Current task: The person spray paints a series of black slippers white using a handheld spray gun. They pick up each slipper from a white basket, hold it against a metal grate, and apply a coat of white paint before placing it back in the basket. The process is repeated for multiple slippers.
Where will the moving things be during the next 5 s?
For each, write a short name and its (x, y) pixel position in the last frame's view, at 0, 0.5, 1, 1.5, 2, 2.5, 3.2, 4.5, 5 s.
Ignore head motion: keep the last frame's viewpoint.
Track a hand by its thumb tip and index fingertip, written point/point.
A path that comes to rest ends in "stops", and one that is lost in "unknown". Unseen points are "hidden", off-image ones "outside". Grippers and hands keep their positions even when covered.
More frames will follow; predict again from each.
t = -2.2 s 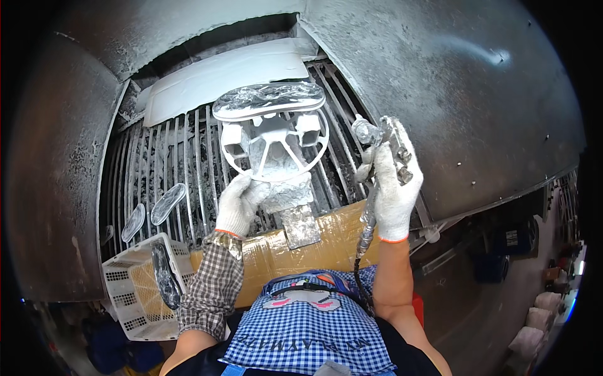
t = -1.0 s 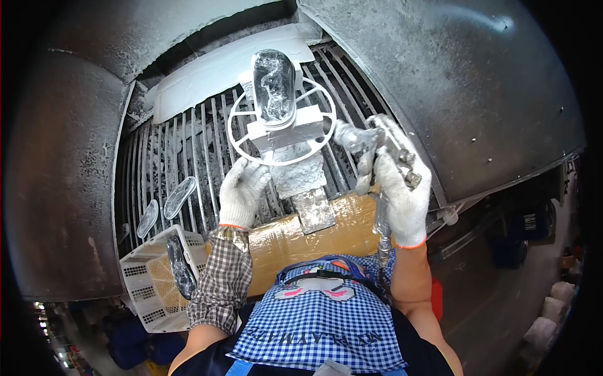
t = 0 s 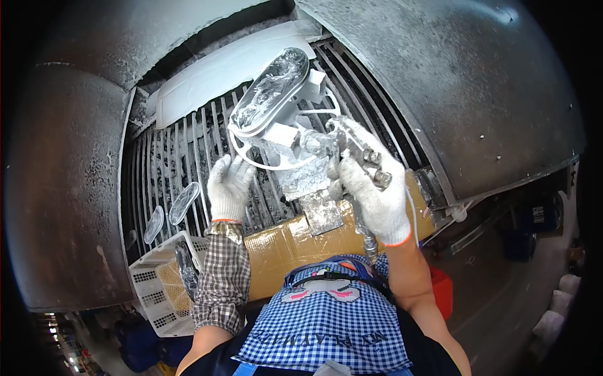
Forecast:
paint spray gun: (343, 149) (352, 126) (371, 118) (391, 117) (385, 138) (401, 142) (389, 146) (356, 126) (384, 164)
white-edged slipper sole: (270, 90) (266, 90) (268, 89) (272, 89) (271, 92) (277, 91) (267, 93) (265, 90) (256, 91)
left hand: (221, 160)/(229, 157) (250, 170)/(264, 164) (233, 168)/(251, 159) (216, 163)/(229, 158) (273, 172)/(285, 167) (253, 172)/(268, 165) (242, 172)/(256, 166) (249, 174)/(264, 164) (276, 176)/(287, 169)
right hand: (341, 162)/(341, 122) (345, 138)/(350, 106) (365, 128)/(369, 99) (392, 122)/(394, 95) (380, 149)/(385, 115) (407, 150)/(403, 118) (389, 156)/(387, 122) (349, 141)/(354, 105) (381, 176)/(384, 142)

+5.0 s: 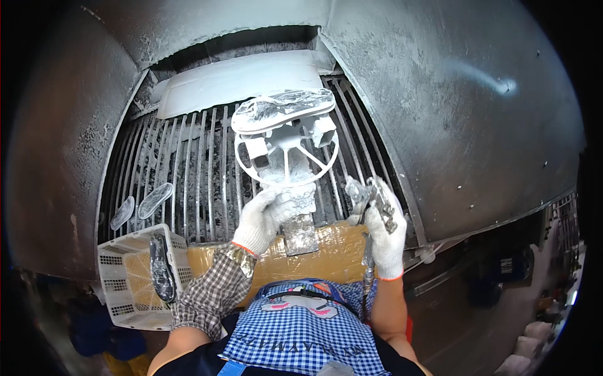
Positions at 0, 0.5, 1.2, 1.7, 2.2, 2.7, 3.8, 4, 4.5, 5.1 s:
paint spray gun: (373, 197) (363, 233) (350, 237) (347, 235) (339, 236) (335, 236) (337, 236) (340, 237) (321, 244) (308, 248)
white-edged slipper sole: (283, 110) (275, 110) (167, 162) (203, 207) (185, 195) stops
black slipper sole: (162, 267) (162, 267) (162, 267) (162, 267) (162, 267) (161, 268) (146, 264) (159, 250) (296, 220) (308, 217)
left hand: (271, 191)/(282, 187) (301, 118)/(295, 112) (185, 154)/(187, 148) (209, 204)/(213, 199) (232, 214)/(231, 209) (175, 299)/(146, 275) (138, 284)/(132, 274) (143, 273)/(138, 254) (267, 229)/(276, 223) (277, 226)/(288, 218)
right hand: (370, 206)/(376, 179) (360, 237)/(370, 214) (348, 243)/(351, 224) (346, 243)/(347, 225) (337, 240)/(340, 222) (331, 239)/(335, 222) (334, 242)/(338, 221) (335, 245)/(343, 220) (319, 259)/(326, 225) (304, 260)/(310, 221)

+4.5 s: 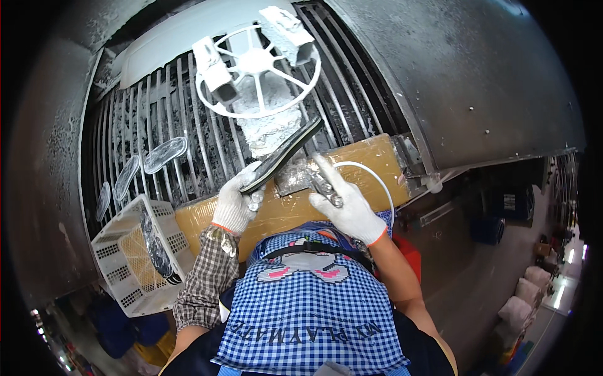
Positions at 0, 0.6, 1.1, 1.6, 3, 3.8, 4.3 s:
paint spray gun: (316, 180) (301, 186) (320, 164) (368, 161) (369, 162) (292, 94) (292, 77)
black slipper sole: (282, 155) (294, 149) (290, 150) (272, 92) (238, 16) (229, 17) (228, 17)
left hand: (250, 172)/(261, 163) (260, 166)/(273, 154) (255, 169)/(268, 152) (220, 121)/(206, 83) (192, 40)/(193, 39) (225, 127)/(231, 104) (236, 123)/(244, 105)
right hand: (315, 198)/(318, 157) (298, 202)/(298, 154) (316, 180)/(321, 133) (359, 166)/(365, 145) (361, 166)/(364, 148) (292, 111)/(289, 66) (294, 87)/(297, 47)

